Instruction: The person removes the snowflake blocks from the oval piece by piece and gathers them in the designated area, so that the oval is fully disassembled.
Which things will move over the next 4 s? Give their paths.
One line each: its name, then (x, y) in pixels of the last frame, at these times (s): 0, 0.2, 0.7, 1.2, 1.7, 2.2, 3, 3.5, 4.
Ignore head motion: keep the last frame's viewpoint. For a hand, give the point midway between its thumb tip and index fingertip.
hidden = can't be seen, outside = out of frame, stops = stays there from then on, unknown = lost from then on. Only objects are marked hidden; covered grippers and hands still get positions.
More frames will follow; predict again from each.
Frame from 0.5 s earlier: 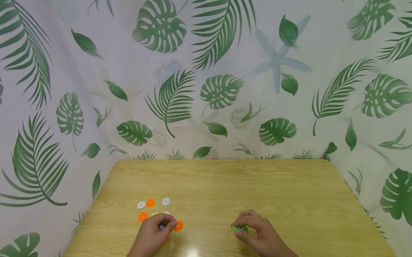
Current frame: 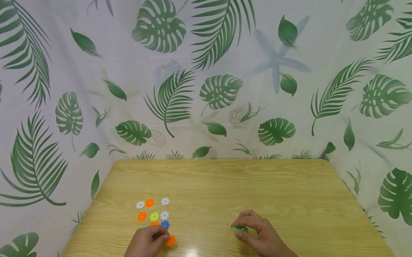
orange snowflake block: (171, 241) (168, 246) (165, 249) stops
green snowflake block: (236, 229) (236, 229) (235, 228) (235, 230) (235, 230) (233, 230) (225, 233) (224, 233) (219, 225)
green snowflake block: (244, 230) (244, 229) (243, 229) (243, 230) (243, 231) (242, 231) (234, 233) (232, 233) (226, 228)
chain of interlocked snowflake blocks: (243, 231) (243, 230) (242, 230) (243, 231) (243, 231) (242, 231) (238, 233) (233, 233) (234, 235)
left hand: (181, 227) (178, 231) (175, 235) (174, 236) (176, 232) (195, 221) (227, 224) (228, 224) (223, 217)
right hand: (239, 221) (239, 221) (238, 221) (238, 222) (238, 222) (235, 222) (227, 226) (226, 225) (226, 220)

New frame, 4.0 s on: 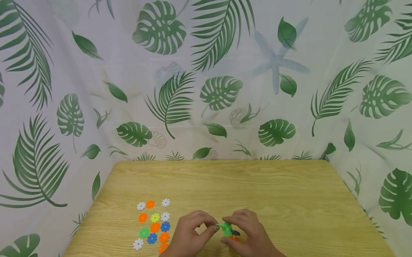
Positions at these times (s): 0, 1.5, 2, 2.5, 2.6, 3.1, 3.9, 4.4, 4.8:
green snowflake block: (220, 226) (196, 208) (187, 204) (184, 202) (183, 202) (179, 200) (175, 198) stops
green snowflake block: (227, 229) (232, 226) (234, 226) stops
dark blue snowflake block: (236, 233) (241, 232) (243, 232) (245, 232) stops
chain of interlocked snowflake blocks: (235, 236) (238, 238) (239, 238) (241, 239) stops
left hand: (224, 218) (201, 202) (194, 199) (190, 196) (190, 196) (186, 194) (183, 191) stops
right hand: (227, 221) (233, 219) (234, 219) (236, 220) stops

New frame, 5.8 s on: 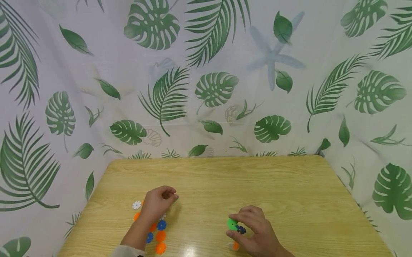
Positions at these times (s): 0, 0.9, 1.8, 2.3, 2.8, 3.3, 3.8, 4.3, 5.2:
green snowflake block: (232, 224) (230, 226) (225, 228) (223, 228) (219, 226) (217, 226) (211, 221) (196, 207) (177, 201)
dark blue snowflake block: (241, 230) (239, 231) (234, 231) (231, 233) (225, 231) (224, 230) (224, 229) (227, 228) (228, 227)
chain of interlocked snowflake blocks: (238, 237) (236, 239) (234, 234) (236, 233) (230, 231) (233, 232) (234, 232) (238, 230) (238, 229)
left hand: (186, 189) (213, 203) (226, 217) (226, 221) (222, 217) (220, 217) (213, 212) (199, 202) (184, 195)
right hand: (232, 217) (230, 219) (228, 221) (225, 221) (227, 219) (227, 222) (228, 222) (231, 220) (232, 220)

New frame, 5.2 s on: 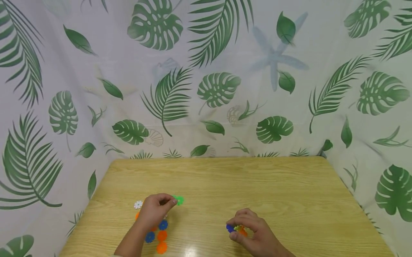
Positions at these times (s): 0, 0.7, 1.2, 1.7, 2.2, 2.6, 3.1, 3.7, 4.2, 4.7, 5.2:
green snowflake block: (179, 201) (173, 199) (172, 203) (172, 207) (172, 208) stops
dark blue snowflake block: (230, 228) (230, 228) (230, 228) (231, 229) (231, 230) (231, 230) (229, 230) (227, 228) (226, 228) (223, 230) (222, 233)
left hand: (186, 195) (179, 193) (179, 196) (178, 199) (178, 200) (179, 199) (183, 198) (203, 204) (213, 210) (225, 222) (229, 226)
right hand: (234, 221) (233, 221) (234, 222) (234, 222) (235, 222) (234, 222) (233, 222) (230, 221) (229, 221) (227, 224) (226, 225)

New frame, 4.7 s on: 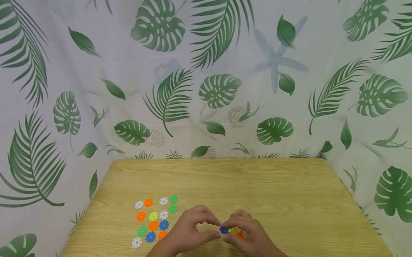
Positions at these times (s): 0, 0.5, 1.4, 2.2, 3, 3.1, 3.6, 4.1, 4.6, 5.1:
dark blue snowflake block: (224, 230) (222, 232) (220, 229) (218, 229) (216, 226) (207, 217) (196, 212) (191, 210) (184, 210) (180, 211)
chain of interlocked snowflake blocks: (237, 233) (235, 233) (229, 231) (228, 231) (226, 230) (231, 226) (237, 226) stops
left hand: (226, 221) (230, 226) (225, 221) (223, 221) (218, 217) (212, 212) (202, 205) (198, 203) (192, 203) (187, 203)
right hand: (228, 224) (226, 225) (227, 221) (226, 222) (225, 220) (229, 218) (234, 218) stops

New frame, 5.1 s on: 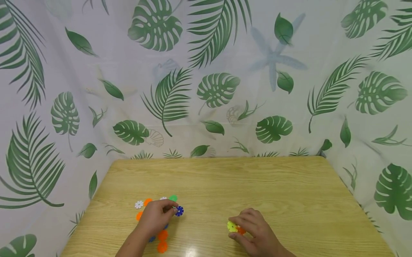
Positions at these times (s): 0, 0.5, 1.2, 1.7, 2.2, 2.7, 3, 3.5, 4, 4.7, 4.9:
dark blue snowflake block: (179, 211) (176, 213) (172, 217) stops
chain of interlocked snowflake blocks: (236, 228) (236, 228) (235, 229) (235, 229) (235, 229) (234, 229) (233, 230) (228, 230) (226, 232) stops
left hand: (187, 202) (183, 205) (179, 209) (179, 208) (187, 204) (201, 207) (210, 214) (219, 220) stops
right hand: (233, 219) (234, 219) (233, 220) (233, 220) (233, 220) (232, 220) (231, 220) (227, 221) (225, 224) stops

